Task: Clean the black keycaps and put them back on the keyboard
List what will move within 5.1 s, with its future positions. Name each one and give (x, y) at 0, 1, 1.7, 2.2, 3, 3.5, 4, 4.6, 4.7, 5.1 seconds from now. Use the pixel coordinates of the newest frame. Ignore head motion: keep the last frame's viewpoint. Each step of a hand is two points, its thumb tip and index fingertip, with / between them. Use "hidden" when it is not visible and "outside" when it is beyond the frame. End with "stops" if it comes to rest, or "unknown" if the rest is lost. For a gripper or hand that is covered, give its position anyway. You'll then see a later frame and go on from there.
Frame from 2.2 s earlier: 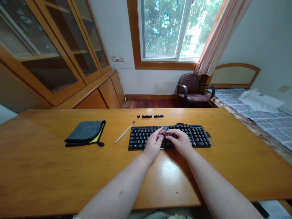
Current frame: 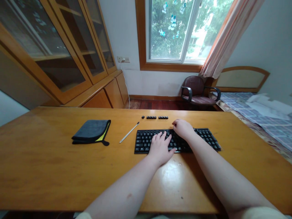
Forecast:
purple cloth: hidden (175, 131) (178, 142) (175, 140) (174, 146) (171, 147) (171, 148) (173, 146) (174, 146) (171, 147)
black keycap: (167, 117) (169, 130) (173, 139) (169, 136) (171, 138) (169, 135) (171, 138) (170, 137) stops
left hand: (176, 150)/(172, 135) (169, 140)/(170, 128) (170, 140)/(173, 136) (169, 139)/(169, 133) (170, 139)/(170, 135) (167, 137)/(168, 134) (169, 139)/(171, 136) (170, 139)/(172, 135) (171, 141)/(172, 135) (168, 137)/(170, 133)
right hand: (174, 125)/(172, 125) (169, 131)/(169, 131) (178, 140)/(174, 139) (176, 135)/(175, 132) (176, 135)/(174, 132) (175, 138)/(169, 134) (172, 142)/(171, 138) (175, 138)/(173, 139) (174, 138)/(174, 140) (173, 140)/(172, 141)

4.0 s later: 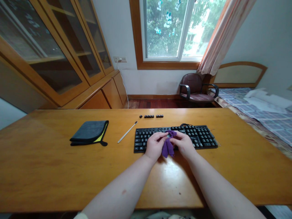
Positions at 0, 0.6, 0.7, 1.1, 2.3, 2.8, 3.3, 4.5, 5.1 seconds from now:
purple cloth: (168, 145) (170, 143) (171, 144) (168, 144) (169, 142) (170, 141) (168, 141) (176, 140) (175, 141)
left hand: (166, 137)/(168, 134) (167, 137)/(169, 133) (168, 139)/(169, 133) (165, 135)/(167, 131) (169, 137)/(169, 132) (169, 138)/(169, 133) (165, 135)/(164, 129) (165, 135)/(165, 130) (166, 139)/(167, 130)
right hand: (169, 140)/(168, 136) (172, 135)/(171, 137) (171, 136)/(171, 137) (170, 138)/(169, 139) (171, 137)/(169, 136) (173, 135)/(170, 136) (171, 137)/(169, 132) (176, 135)/(175, 133) (169, 139)/(166, 135)

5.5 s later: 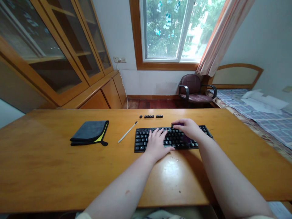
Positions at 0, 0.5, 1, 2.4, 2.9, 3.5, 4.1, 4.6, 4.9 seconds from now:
purple cloth: (185, 136) hidden hidden hidden (176, 139) (177, 136) (173, 131) (168, 135) (168, 137)
black keycap: (162, 116) (162, 116) (162, 116) (165, 116) (167, 123) (171, 136) (168, 136) (167, 137) (169, 138)
left hand: (173, 148)/(168, 131) (172, 151)/(166, 133) (172, 151)/(166, 133) (174, 150)/(167, 131) (167, 138)/(170, 130) (167, 139)/(170, 135) (168, 138)/(167, 134) (169, 140)/(165, 135) (170, 142)/(166, 138)
right hand: (173, 127)/(171, 125) (170, 127)/(167, 127) (169, 129)/(167, 128) (166, 117)/(166, 116) (172, 137)/(171, 136) (176, 138)/(173, 134) (175, 133)/(178, 135) (170, 138)/(168, 131) (170, 140)/(168, 138)

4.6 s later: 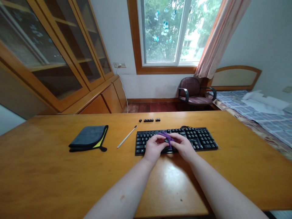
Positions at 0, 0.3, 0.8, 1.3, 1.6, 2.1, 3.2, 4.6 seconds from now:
left hand: (169, 144)/(165, 139) (170, 146)/(166, 142) (168, 142)/(166, 139) (166, 140)/(165, 134) (166, 140)/(165, 133) (166, 141)/(166, 136) (166, 141)/(165, 136) (167, 145)/(169, 142)
right hand: (170, 142)/(168, 135) (170, 144)/(168, 142) (171, 140)/(169, 141) (171, 139)/(169, 139) (170, 139)/(168, 134) (172, 139)/(171, 134) (172, 137)/(171, 136) (167, 143)/(167, 139)

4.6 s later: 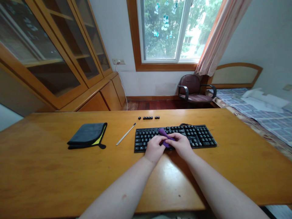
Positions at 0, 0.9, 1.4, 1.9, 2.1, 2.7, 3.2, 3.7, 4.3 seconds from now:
purple cloth: (166, 138) (173, 135) (173, 140) hidden hidden hidden hidden hidden (172, 142)
black keycap: hidden (165, 136) (167, 136) (165, 127) (164, 128) (164, 129) hidden hidden hidden
black keycap: (158, 117) (158, 117) (158, 117) (158, 117) (158, 117) (158, 117) (159, 118) (163, 116) (168, 138)
left hand: (166, 142)/(168, 140) (166, 139)/(163, 135) (165, 141)/(166, 138) (171, 150)/(163, 132) stops
right hand: (166, 141)/(166, 137) (177, 137)/(175, 133) (167, 138)/(165, 135) (166, 126)/(163, 126) (166, 128)/(163, 127) (165, 127)/(165, 128) (159, 118)/(159, 115) (165, 119)/(165, 117) (169, 142)/(169, 141)

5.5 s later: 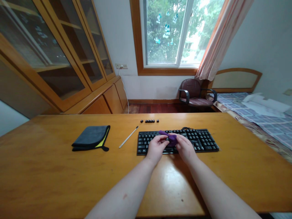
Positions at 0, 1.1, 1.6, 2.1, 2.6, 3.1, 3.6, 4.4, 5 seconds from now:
purple cloth: (170, 138) (171, 141) (171, 141) (170, 139) (170, 140) (175, 137) (169, 140) (173, 138) (172, 149)
right hand: (175, 137)/(171, 134) (171, 140)/(170, 139) (171, 140)/(169, 138) (171, 141)/(169, 137) (172, 141)/(170, 141) (179, 135)/(175, 132) (172, 140)/(169, 136) (175, 137)/(173, 134) (169, 143)/(166, 137)

